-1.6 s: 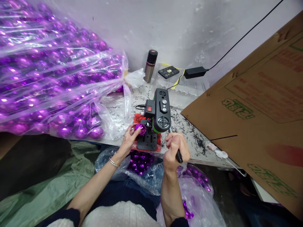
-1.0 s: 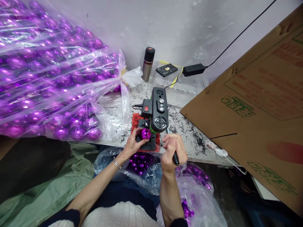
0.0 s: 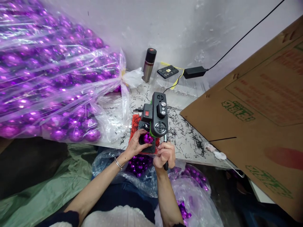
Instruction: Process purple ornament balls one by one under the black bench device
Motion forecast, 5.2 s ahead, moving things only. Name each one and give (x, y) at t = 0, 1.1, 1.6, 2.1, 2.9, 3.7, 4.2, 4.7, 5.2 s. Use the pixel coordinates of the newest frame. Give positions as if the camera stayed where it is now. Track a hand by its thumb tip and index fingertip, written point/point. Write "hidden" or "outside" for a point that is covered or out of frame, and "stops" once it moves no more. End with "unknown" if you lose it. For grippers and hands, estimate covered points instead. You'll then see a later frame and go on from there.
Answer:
shiny purple ornament ball: hidden hidden hidden (113, 96) (139, 134) (148, 138) stops
drill press lever with black grip: (166, 163) (175, 159) (168, 162) (168, 162) (170, 161) (170, 161) (166, 162) stops
left hand: (151, 144)/(146, 133) (150, 148)/(148, 138) (113, 98)/(114, 95) (118, 95)/(115, 94) (142, 137)/(139, 128) (151, 143)/(148, 131) stops
right hand: (166, 152)/(156, 154) (172, 144)/(162, 152) (167, 149)/(159, 155) (167, 150)/(158, 154) (169, 147)/(159, 155) (170, 147)/(160, 154) (165, 151)/(156, 153) stops

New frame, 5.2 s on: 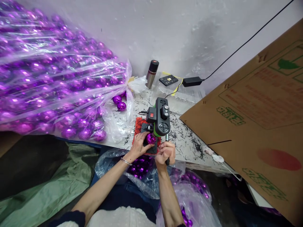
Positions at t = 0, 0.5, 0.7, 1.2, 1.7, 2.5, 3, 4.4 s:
shiny purple ornament ball: (151, 139) (150, 147) (147, 150) hidden hidden hidden hidden hidden
shiny purple ornament ball: (122, 106) (122, 106) (122, 106) (126, 113) (145, 136) (150, 139) (150, 139) hidden
drill press lever with black grip: (167, 158) (175, 158) (172, 158) (172, 159) (179, 155) (168, 159) (167, 159) (173, 159)
left hand: (153, 144)/(150, 133) (151, 155)/(148, 138) (127, 112)/(127, 105) (126, 110)/(127, 109) (148, 141)/(143, 132) (151, 146)/(148, 135) (152, 145)/(149, 135) (126, 100)/(122, 98)
right hand: (167, 150)/(158, 152) (173, 144)/(164, 150) (171, 145)/(163, 152) (172, 145)/(162, 152) (177, 139)/(167, 149) (168, 149)/(159, 152) (168, 151)/(159, 153) (171, 145)/(162, 151)

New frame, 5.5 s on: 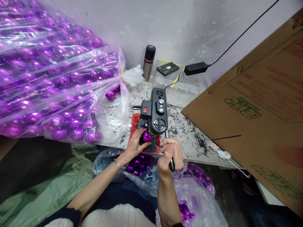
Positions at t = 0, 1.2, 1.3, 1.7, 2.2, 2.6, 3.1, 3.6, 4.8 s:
shiny purple ornament ball: (148, 136) (147, 137) (147, 138) (142, 163) hidden hidden hidden hidden hidden
shiny purple ornament ball: (111, 95) (111, 95) (111, 95) (111, 95) (115, 96) (134, 132) (146, 135) stops
drill press lever with black grip: (171, 163) (165, 161) (169, 162) (168, 162) (168, 162) (177, 159) (174, 162) (174, 162) (164, 161)
left hand: (150, 142)/(147, 130) (152, 143)/(149, 130) (152, 144)/(149, 131) (123, 118)/(124, 112) (120, 91)/(116, 91) (133, 132)/(132, 126) (148, 141)/(145, 131) (149, 141)/(147, 130) (150, 142)/(147, 132)
right hand: (169, 146)/(158, 153) (169, 152)/(157, 154) (169, 148)/(159, 152) (166, 148)/(158, 154) (167, 147)/(158, 154) (174, 139)/(163, 151) (172, 142)/(161, 151) (172, 143)/(161, 152) (164, 151)/(155, 153)

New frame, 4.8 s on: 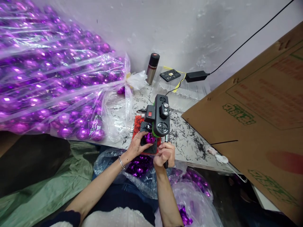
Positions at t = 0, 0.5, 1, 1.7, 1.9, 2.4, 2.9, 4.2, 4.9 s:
shiny purple ornament ball: (150, 138) (149, 140) (140, 164) hidden hidden hidden hidden hidden hidden
shiny purple ornament ball: hidden hidden hidden hidden (122, 114) (144, 134) (149, 138) (151, 138) (143, 163)
drill press lever with black grip: (166, 161) (173, 162) (171, 162) (169, 162) (169, 161) (178, 158) (175, 160) (166, 160) (170, 161)
left hand: (151, 143)/(148, 134) (152, 145)/(150, 134) (126, 99)/(126, 96) unknown
right hand: (167, 151)/(157, 153) (172, 147)/(162, 153) (170, 149)/(160, 154) (168, 149)/(159, 154) (169, 147)/(160, 154) (176, 140)/(165, 150) (174, 144)/(164, 151) (166, 151)/(157, 153) (169, 148)/(160, 154)

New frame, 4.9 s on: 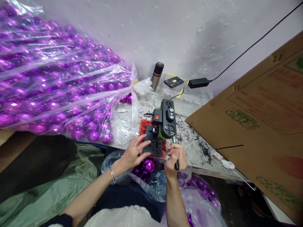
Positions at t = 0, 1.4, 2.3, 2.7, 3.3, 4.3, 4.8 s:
shiny purple ornament ball: hidden (127, 127) (134, 130) (149, 139) (152, 140) (152, 138) (155, 142)
drill press lever with black grip: (176, 163) (174, 163) (175, 164) (176, 163) (177, 164) (184, 161) (182, 162)
left hand: (148, 154)/(150, 142) (130, 131)/(130, 125) (132, 127)/(133, 126) (153, 143)/(149, 133) (155, 144)/(152, 134) (153, 143)/(151, 133) (157, 147)/(153, 135)
right hand: (175, 150)/(167, 156) (174, 151)/(165, 155) (173, 151)/(165, 156) (174, 151)/(166, 156) (176, 151)/(166, 155) (181, 144)/(171, 152) (179, 147)/(170, 153)

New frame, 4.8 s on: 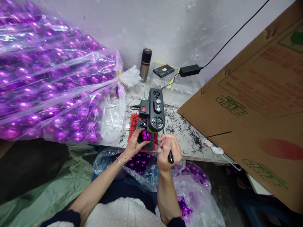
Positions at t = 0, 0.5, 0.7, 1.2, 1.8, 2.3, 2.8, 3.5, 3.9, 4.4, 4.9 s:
shiny purple ornament ball: (118, 92) (118, 92) (118, 92) (118, 92) (118, 92) (118, 92) (120, 90) (123, 128) (137, 134) (144, 134) (146, 136)
drill press lever with black grip: (170, 156) (163, 157) (162, 157) (161, 158) (171, 158) (164, 158) (163, 158) (172, 153) (170, 155) (169, 156) (164, 157)
left hand: (149, 140)/(145, 129) (149, 141)/(146, 129) (149, 141)/(145, 130) (148, 141)/(145, 130) (147, 144)/(145, 131) (121, 117)/(127, 111) (130, 92)/(123, 88) (121, 125)/(123, 118) (138, 134)/(135, 126) (147, 138)/(143, 128) (150, 140)/(145, 129)
right hand: (167, 140)/(158, 147) (162, 148)/(153, 150) (162, 148)/(153, 150) (161, 148)/(153, 150) (167, 141)/(158, 150) (163, 145)/(155, 151) (161, 147)/(154, 151) (169, 137)/(160, 148) (167, 138)/(158, 147) (164, 140)/(157, 147) (163, 145)/(154, 149)

